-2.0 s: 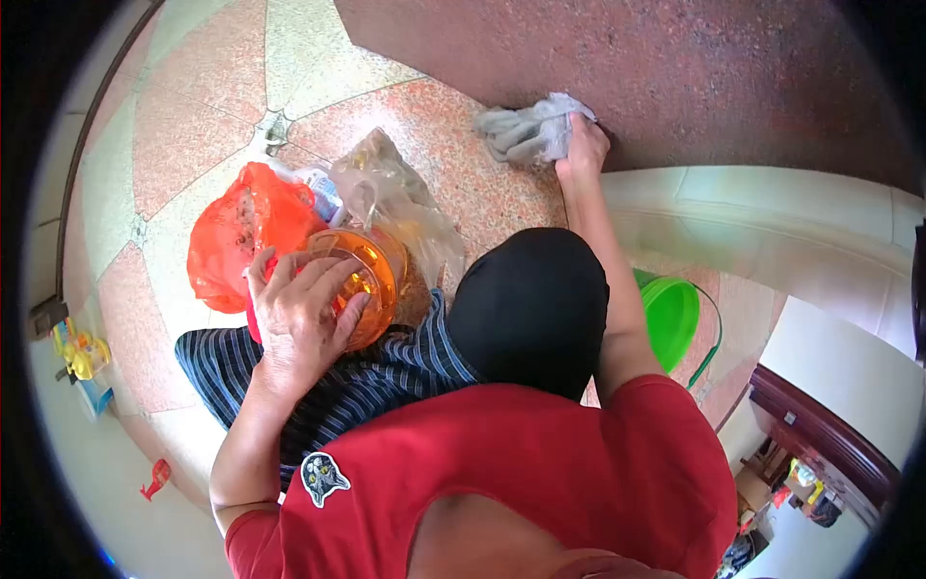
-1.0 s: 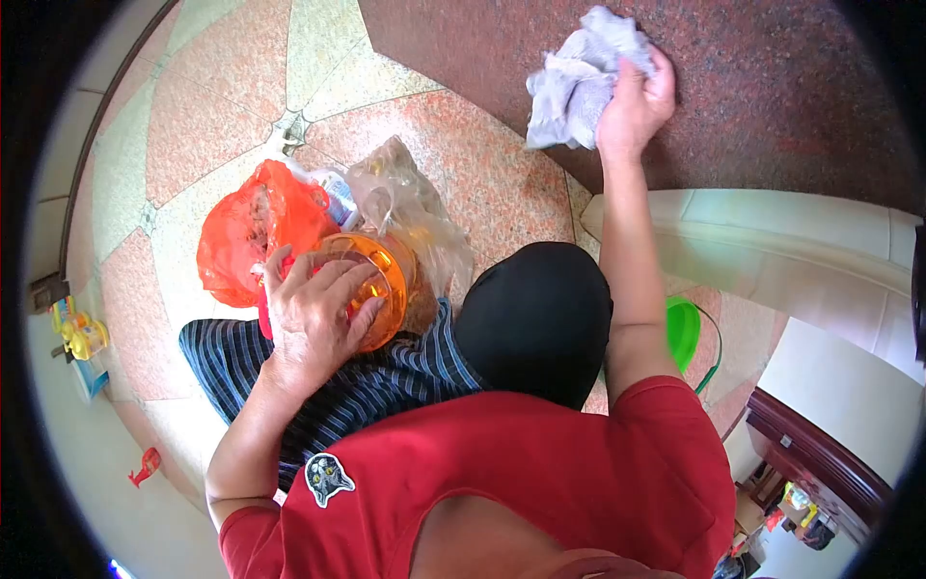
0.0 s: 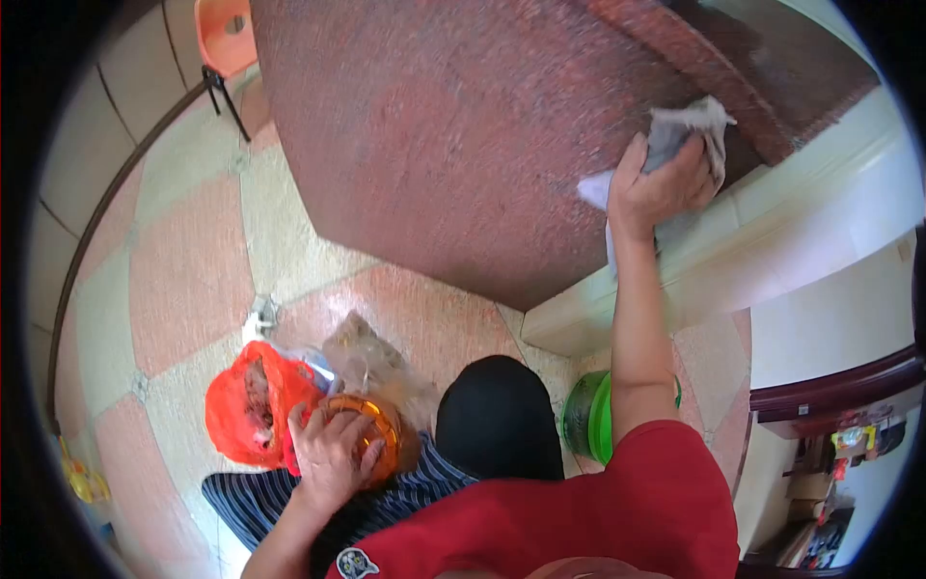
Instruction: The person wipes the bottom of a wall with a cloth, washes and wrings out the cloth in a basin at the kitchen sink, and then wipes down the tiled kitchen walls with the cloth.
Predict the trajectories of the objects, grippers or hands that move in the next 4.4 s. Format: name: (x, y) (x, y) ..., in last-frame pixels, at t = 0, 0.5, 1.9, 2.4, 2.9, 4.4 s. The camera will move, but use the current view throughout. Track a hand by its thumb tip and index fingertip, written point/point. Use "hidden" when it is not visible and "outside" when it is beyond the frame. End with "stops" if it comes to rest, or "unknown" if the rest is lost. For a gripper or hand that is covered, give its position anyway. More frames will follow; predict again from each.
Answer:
grey cleaning cloth: (674, 142) (547, 231) (462, 320) (456, 319) (459, 318) (431, 315)
right hand: (651, 135)/(697, 128) (444, 187)/(426, 176) (518, 332)/(520, 316) (485, 312)/(512, 307) (478, 334)/(499, 311) (434, 310)/(461, 290)

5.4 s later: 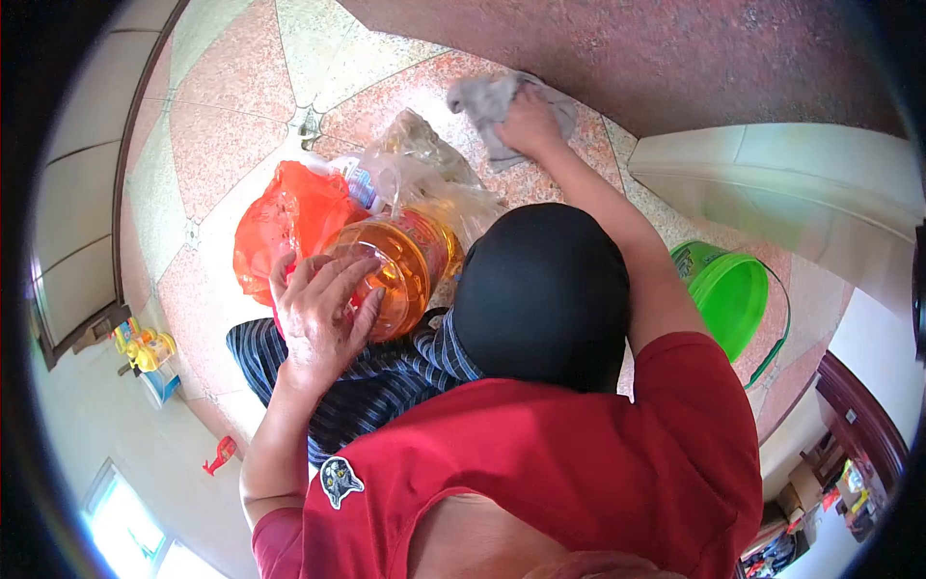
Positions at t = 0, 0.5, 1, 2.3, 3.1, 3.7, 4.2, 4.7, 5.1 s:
grey cleaning cloth: (496, 113) (473, 113) (540, 122) (553, 92) (548, 94) (570, 59) (572, 118) (477, 80) (548, 105)
left hand: (372, 290)/(371, 263) (370, 290)/(365, 260) (366, 293)/(357, 262) (367, 291)/(358, 259) (367, 294)/(356, 262) stops
right hand: (495, 121)/(516, 93) (497, 118)/(515, 78) (583, 166)/(612, 145) (604, 65)/(596, 73) (599, 60)/(592, 71) (575, 64)/(563, 54) (589, 94)/(576, 83) (491, 58)/(474, 53) (586, 132)/(572, 118)

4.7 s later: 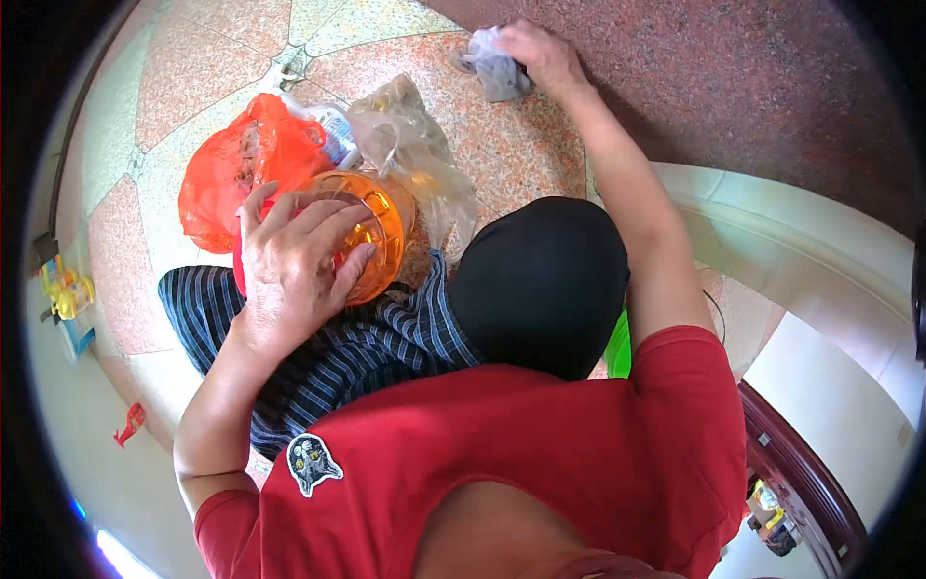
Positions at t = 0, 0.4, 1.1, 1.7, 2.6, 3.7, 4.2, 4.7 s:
grey cleaning cloth: (495, 65) (542, 108) (491, 65) (377, 99) outside hidden hidden hidden
left hand: (358, 247)/(360, 212) (361, 252)/(362, 214) (354, 254)/(351, 233) (347, 261)/(337, 245) unknown
right hand: (517, 49)/(503, 39) (570, 141)/(561, 126) (541, 45)/(534, 22) (450, 106)/(444, 69) unknown

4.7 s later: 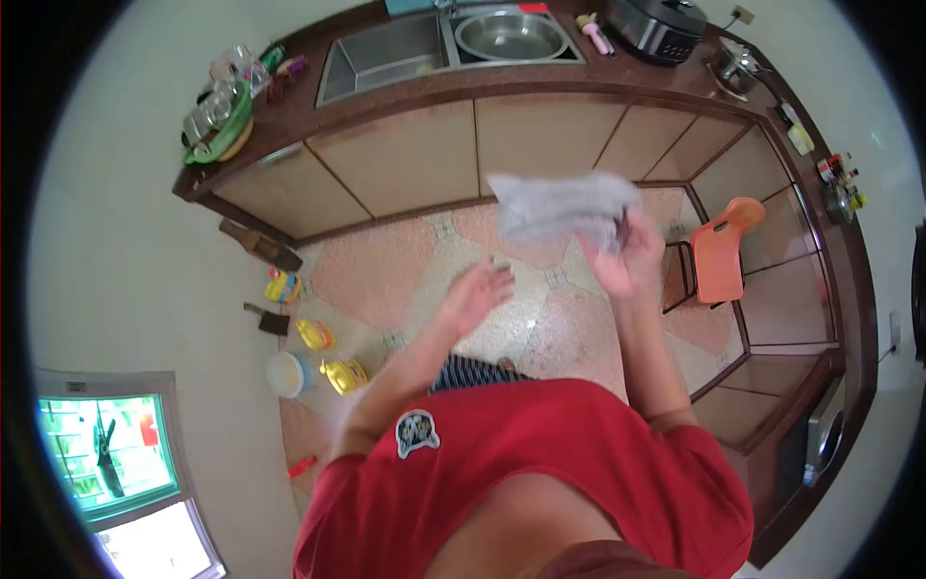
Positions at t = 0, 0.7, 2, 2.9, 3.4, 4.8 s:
grey cleaning cloth: (567, 207) (495, 24) (502, 46) stops
left hand: (484, 259)/(496, 258) (466, 15)/(456, 13) (501, 60)/(494, 45) (474, 45)/(492, 50) (496, 33)/(501, 37) (496, 37)/(504, 40)
right hand: (632, 209)/(612, 183) (549, 7)/(550, 8) (501, 43)/(503, 34) (484, 18)/(482, 20) (490, 18)/(495, 25) (492, 25)/(500, 33)

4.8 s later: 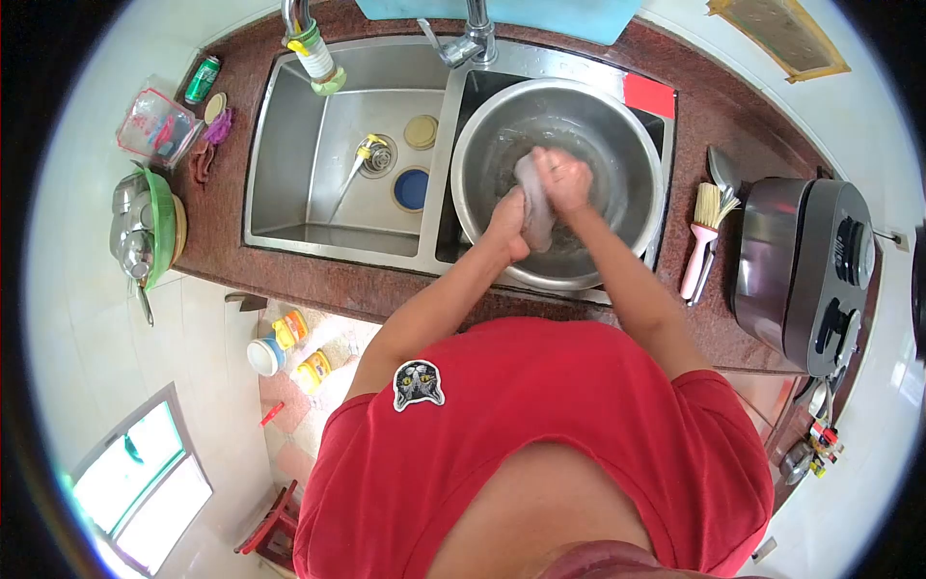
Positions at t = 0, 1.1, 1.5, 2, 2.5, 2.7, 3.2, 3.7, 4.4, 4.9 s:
grey cleaning cloth: (534, 200) (497, 210) (543, 194) (538, 183) (528, 200) (532, 212) (551, 189) (542, 177) (525, 171) (541, 190)
left hand: (530, 182)/(546, 184) (528, 195)/(537, 184) (535, 181)/(541, 176) (529, 192)/(483, 168) (521, 172)/(545, 181) (536, 175)/(550, 185) (544, 173)/(564, 181) (527, 170)/(555, 172) (543, 201)/(527, 201) (536, 182)/(571, 187)
right hand: (536, 154)/(545, 169) (490, 213)/(490, 208) (544, 148)/(562, 152) (561, 199)/(575, 156) (520, 220)/(523, 209) (527, 225)/(525, 209) (566, 150)/(542, 145) (572, 149)/(551, 132) (509, 167)/(517, 160) (583, 140)/(534, 117)

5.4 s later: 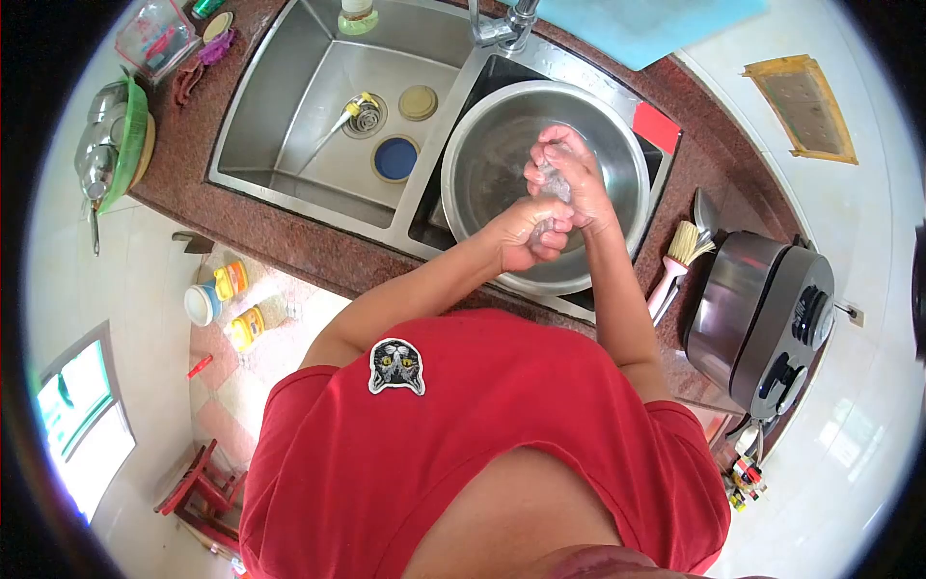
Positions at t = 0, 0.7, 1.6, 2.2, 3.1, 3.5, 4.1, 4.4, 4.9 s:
grey cleaning cloth: (553, 193) (526, 182) (545, 209) (499, 214) (518, 230) (568, 263) (486, 246) (488, 239) (490, 226)
left hand: (568, 210)/(566, 215) (531, 208)/(516, 186) (540, 232)/(536, 202) (510, 190)/(538, 197) (526, 244)/(554, 247) (500, 280)/(528, 271) (500, 230)/(516, 223) (504, 216)/(533, 237) (499, 188)/(531, 208)
right hand: (550, 151)/(548, 142) (530, 162)/(529, 156) (581, 211)/(581, 185) (444, 241)/(426, 239) (545, 231)/(531, 209) (608, 260)/(601, 245) (512, 243)/(532, 248) (465, 266)/(513, 248) (523, 240)/(547, 188)

